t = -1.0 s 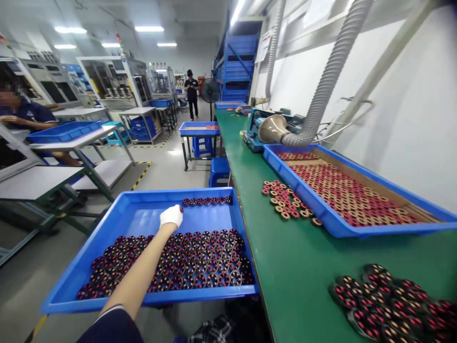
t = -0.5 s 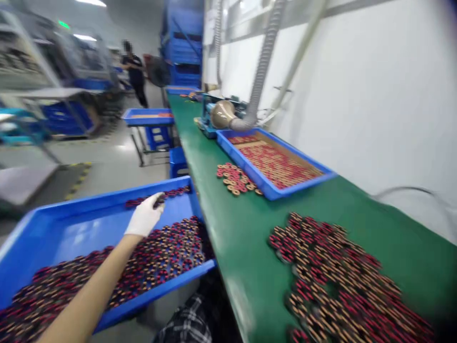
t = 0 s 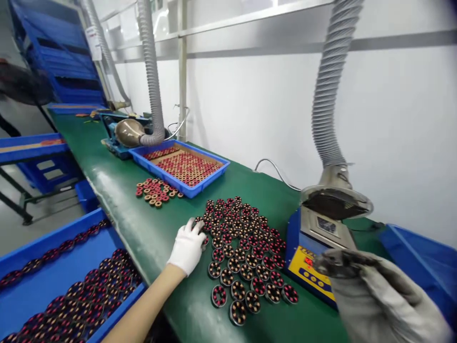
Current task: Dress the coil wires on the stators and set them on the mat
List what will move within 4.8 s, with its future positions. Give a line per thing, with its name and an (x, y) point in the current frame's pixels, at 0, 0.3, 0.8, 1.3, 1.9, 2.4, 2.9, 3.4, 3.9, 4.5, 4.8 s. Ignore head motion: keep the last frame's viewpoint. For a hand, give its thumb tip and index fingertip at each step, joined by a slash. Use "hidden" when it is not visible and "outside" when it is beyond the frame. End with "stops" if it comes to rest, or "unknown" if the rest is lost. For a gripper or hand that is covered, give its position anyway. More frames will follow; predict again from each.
black stator with red coils: (202, 241) (305, 254) (371, 269) (380, 275) (352, 259) (345, 246) (334, 247) (344, 253) (325, 245) (328, 248) (338, 249)
left hand: (201, 246)/(205, 243) (291, 257)/(295, 252) (331, 264)/(380, 259) (388, 294)/(378, 267) (341, 259)/(354, 249) (328, 243)/(342, 243) (308, 224)/(320, 227) (359, 282)/(360, 243) (308, 231)/(322, 225) (309, 235)/(323, 236) (308, 237)/(325, 230)
right hand: (354, 270)/(350, 257) (341, 264)/(320, 230) (373, 277)/(372, 249) (450, 285)/(411, 278) (390, 265)/(392, 254) (358, 253)/(344, 230) (357, 253)/(336, 231) (364, 257)/(341, 238) (346, 252)/(324, 233) (353, 259)/(327, 237) (358, 259)/(332, 236)

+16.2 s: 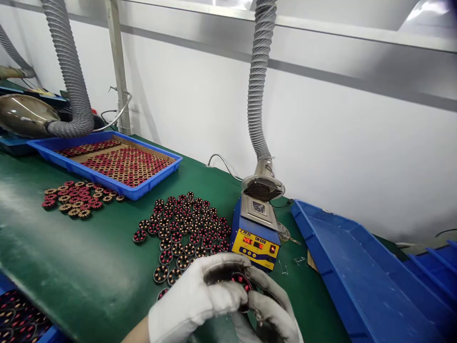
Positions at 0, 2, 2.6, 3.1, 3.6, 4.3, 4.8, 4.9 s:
black stator with copper coils: hidden hidden hidden (165, 262) (278, 236) (259, 233) (263, 237) (265, 236)

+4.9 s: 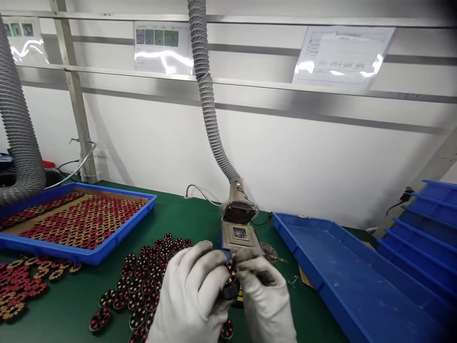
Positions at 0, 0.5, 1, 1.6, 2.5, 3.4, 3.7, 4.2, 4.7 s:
black stator with copper coils: (229, 282) (225, 268) (220, 268) (214, 273) (220, 274) (220, 281) (225, 265) (223, 271) (215, 281)
left hand: (217, 282)/(227, 272) (216, 280)/(226, 259) (213, 283)/(217, 255) (206, 273)/(213, 266) (217, 286)/(220, 269) (192, 269)/(198, 259) (189, 272)/(196, 276) (188, 256)/(188, 245) (204, 269)/(201, 246)
right hand: (246, 270)/(249, 271) (232, 268)/(223, 249) (233, 266)/(222, 254) (219, 271)/(213, 255) (229, 264)/(217, 259) (235, 280)/(223, 261) (219, 278)/(231, 252) (211, 280)/(234, 270) (210, 289)/(223, 282)

